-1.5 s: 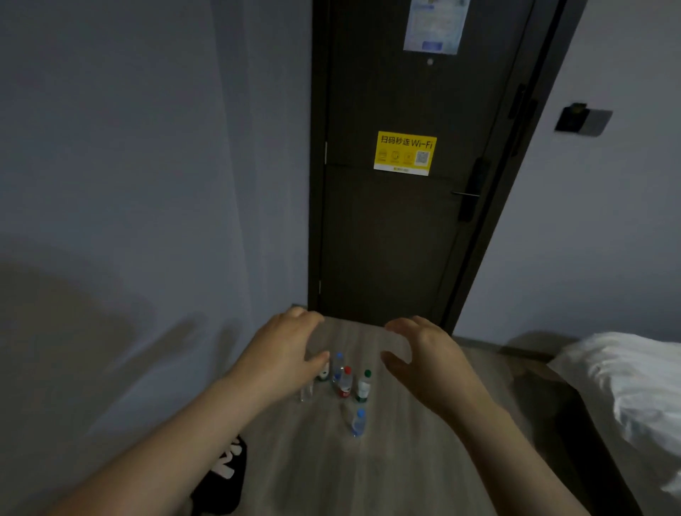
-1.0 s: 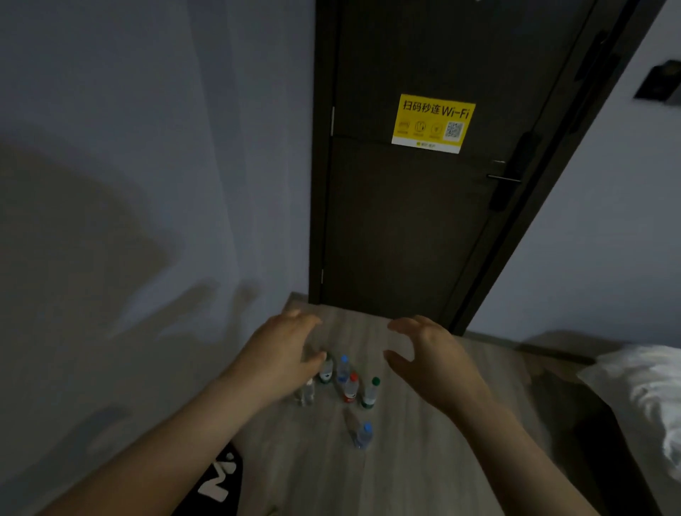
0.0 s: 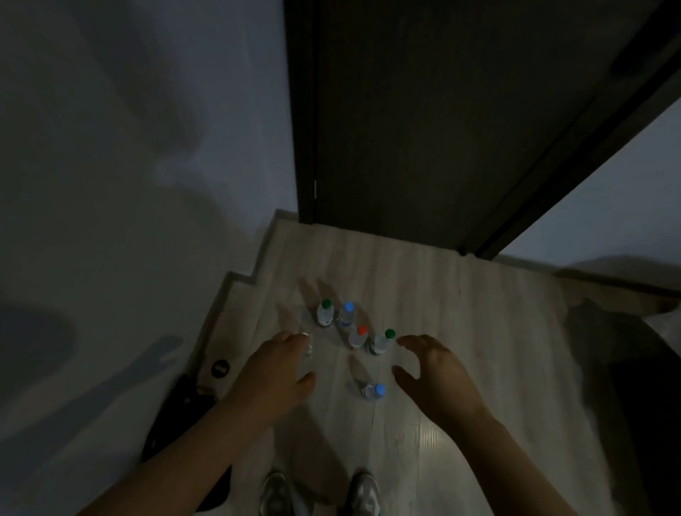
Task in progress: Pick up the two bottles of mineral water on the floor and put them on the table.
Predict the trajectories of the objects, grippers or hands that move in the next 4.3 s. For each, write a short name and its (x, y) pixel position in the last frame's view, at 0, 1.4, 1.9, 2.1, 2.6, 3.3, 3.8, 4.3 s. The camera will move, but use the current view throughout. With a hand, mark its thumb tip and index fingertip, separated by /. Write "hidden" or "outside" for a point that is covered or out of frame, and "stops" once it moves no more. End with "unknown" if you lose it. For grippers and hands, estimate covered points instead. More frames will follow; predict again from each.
white-capped water bottle: (306, 345) (306, 345) (305, 343) (306, 344) (301, 340) (255, 172) hidden hidden
red-capped water bottle: (358, 337) (358, 337) (355, 339) (354, 339) (353, 330) (522, 77) hidden hidden
left hand: (319, 366)/(314, 333) (315, 340)/(307, 319) (313, 334)/(311, 331) (313, 334)/(311, 332) (309, 321)/(305, 322) outside/(284, 24) unknown
right hand: (390, 370)/(390, 341) (353, 334)/(365, 316) (354, 328)/(356, 329) (352, 328)/(354, 327) (352, 314)/(351, 316) outside unknown

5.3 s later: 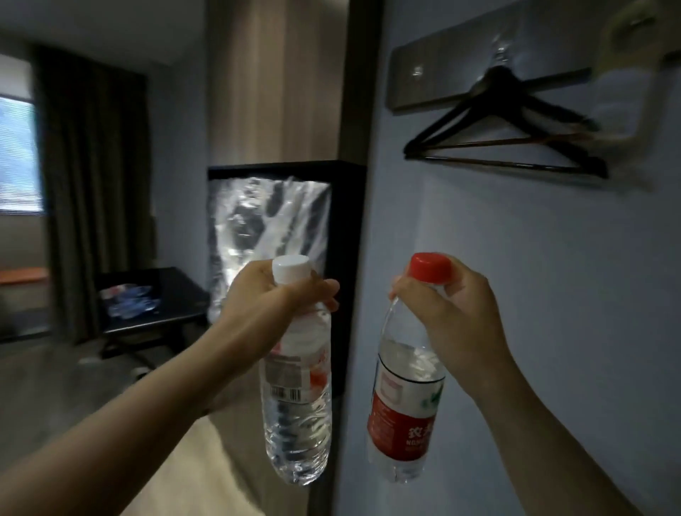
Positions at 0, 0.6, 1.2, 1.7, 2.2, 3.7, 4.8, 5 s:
white-capped water bottle: (296, 375) outside outside outside outside outside (10, 231) (21, 232)
red-capped water bottle: (411, 372) (124, 398) outside outside outside outside (44, 236) (50, 236)
left hand: (334, 280)/(327, 298) outside outside outside outside outside (29, 222)/(24, 223) (40, 224)/(37, 226)
right hand: (394, 278)/(397, 288) (72, 296)/(81, 302) outside outside outside outside (46, 223)/(50, 226) (55, 225)/(58, 228)

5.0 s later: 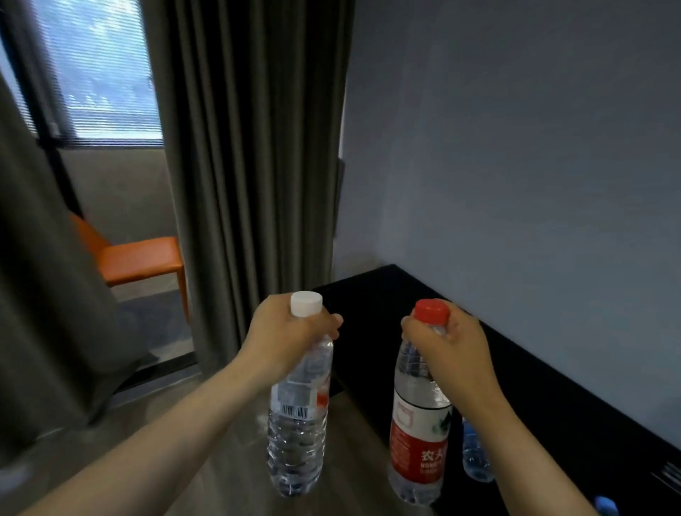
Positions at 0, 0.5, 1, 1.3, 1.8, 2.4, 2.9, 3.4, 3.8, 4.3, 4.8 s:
white-capped water bottle: (299, 397) (324, 326) (358, 305) (359, 311) (363, 322) (377, 340) (377, 339) (381, 322) (381, 322) (381, 322) hidden
red-capped water bottle: (422, 404) (396, 350) (413, 329) (407, 339) (406, 353) (406, 363) (400, 361) (401, 343) (401, 343) (401, 343) hidden
left hand: (338, 315)/(332, 331) (355, 291)/(350, 300) (379, 286)/(376, 288) (380, 297)/(378, 298) (388, 311)/(383, 317) (393, 326)/(385, 328) (392, 325)/(387, 325) (392, 313)/(397, 309) (419, 318)/(429, 315) (481, 389)/(500, 388) outside
right hand: (403, 321)/(421, 338) (396, 308)/(404, 315) (413, 301)/(420, 305) (411, 312)/(413, 318) (411, 330)/(413, 330) (414, 335)/(418, 342) (410, 338)/(415, 341) (413, 333)/(419, 329) (426, 336)/(433, 336) (475, 423)/(499, 427) outside

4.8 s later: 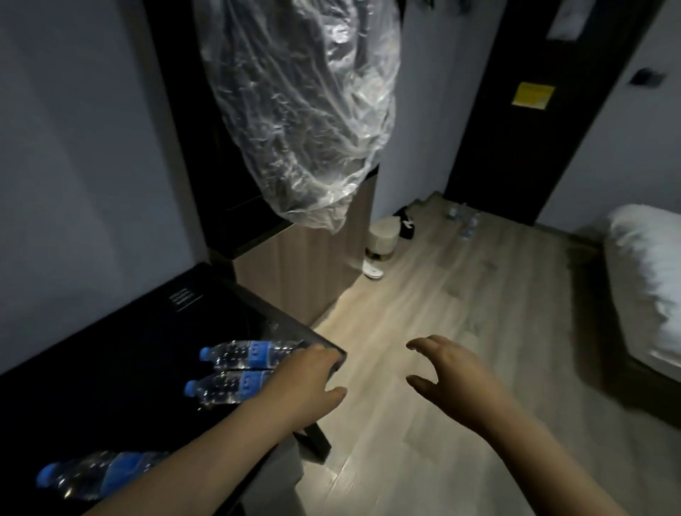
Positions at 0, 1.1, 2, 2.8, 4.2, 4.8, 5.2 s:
left hand: (349, 383)/(340, 359) (539, 180)/(537, 166) (526, 142)/(524, 134) (534, 134)/(531, 129) (499, 125)/(497, 123) (483, 126)/(482, 125) (485, 130)/(483, 131)
right hand: (403, 372)/(401, 339) (584, 187)/(594, 167) (551, 143)/(557, 130) (554, 134)/(557, 126) (510, 128)/(510, 126) (494, 131)/(495, 130) (495, 136)/(495, 135)

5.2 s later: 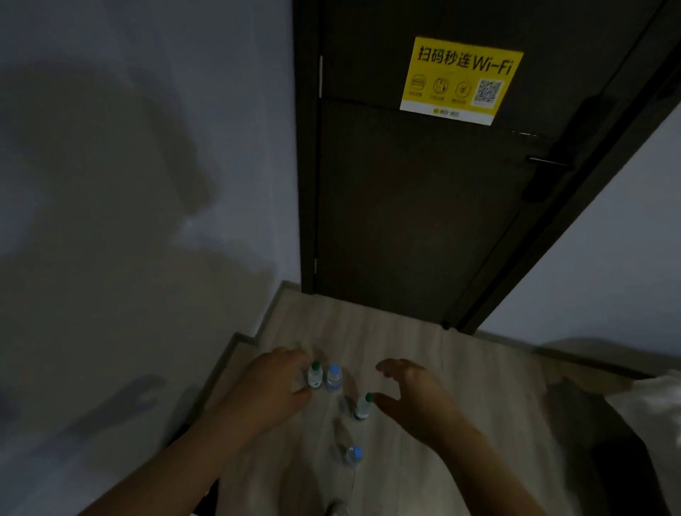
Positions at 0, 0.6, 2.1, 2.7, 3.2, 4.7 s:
green-capped water bottle: (315, 375) (315, 375) (315, 375) (317, 373) (311, 374) outside
blue-capped water bottle: (334, 377) (334, 377) (334, 377) (336, 374) (337, 373) outside
left hand: (315, 383)/(314, 358) (312, 355)/(305, 345) (315, 386)/(311, 372) (322, 377)/(318, 365) (317, 373)/(315, 364) outside
right hand: (370, 392)/(371, 360) (355, 357)/(356, 342) (333, 390)/(344, 372) (329, 378)/(335, 365) (331, 374)/(337, 363) outside

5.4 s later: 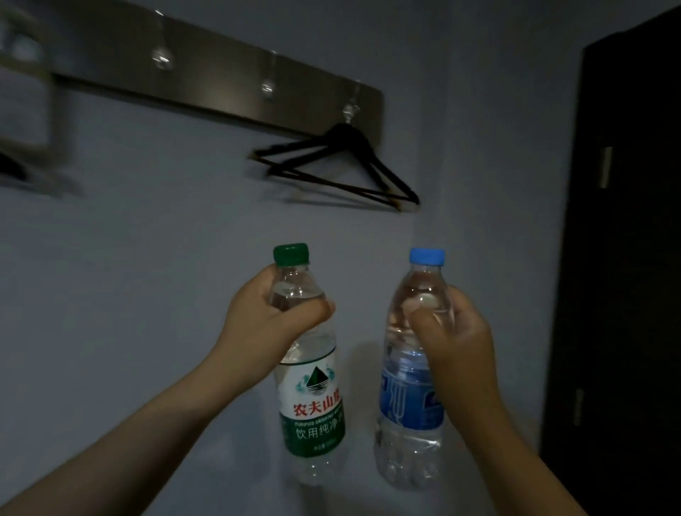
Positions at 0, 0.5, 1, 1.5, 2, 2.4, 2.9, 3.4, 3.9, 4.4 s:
green-capped water bottle: (306, 367) outside hidden hidden hidden hidden hidden hidden hidden hidden
blue-capped water bottle: (415, 371) (33, 394) hidden hidden hidden hidden hidden hidden hidden hidden
left hand: (333, 304)/(315, 291) outside unknown
right hand: (405, 306)/(407, 303) (12, 296)/(30, 281) unknown

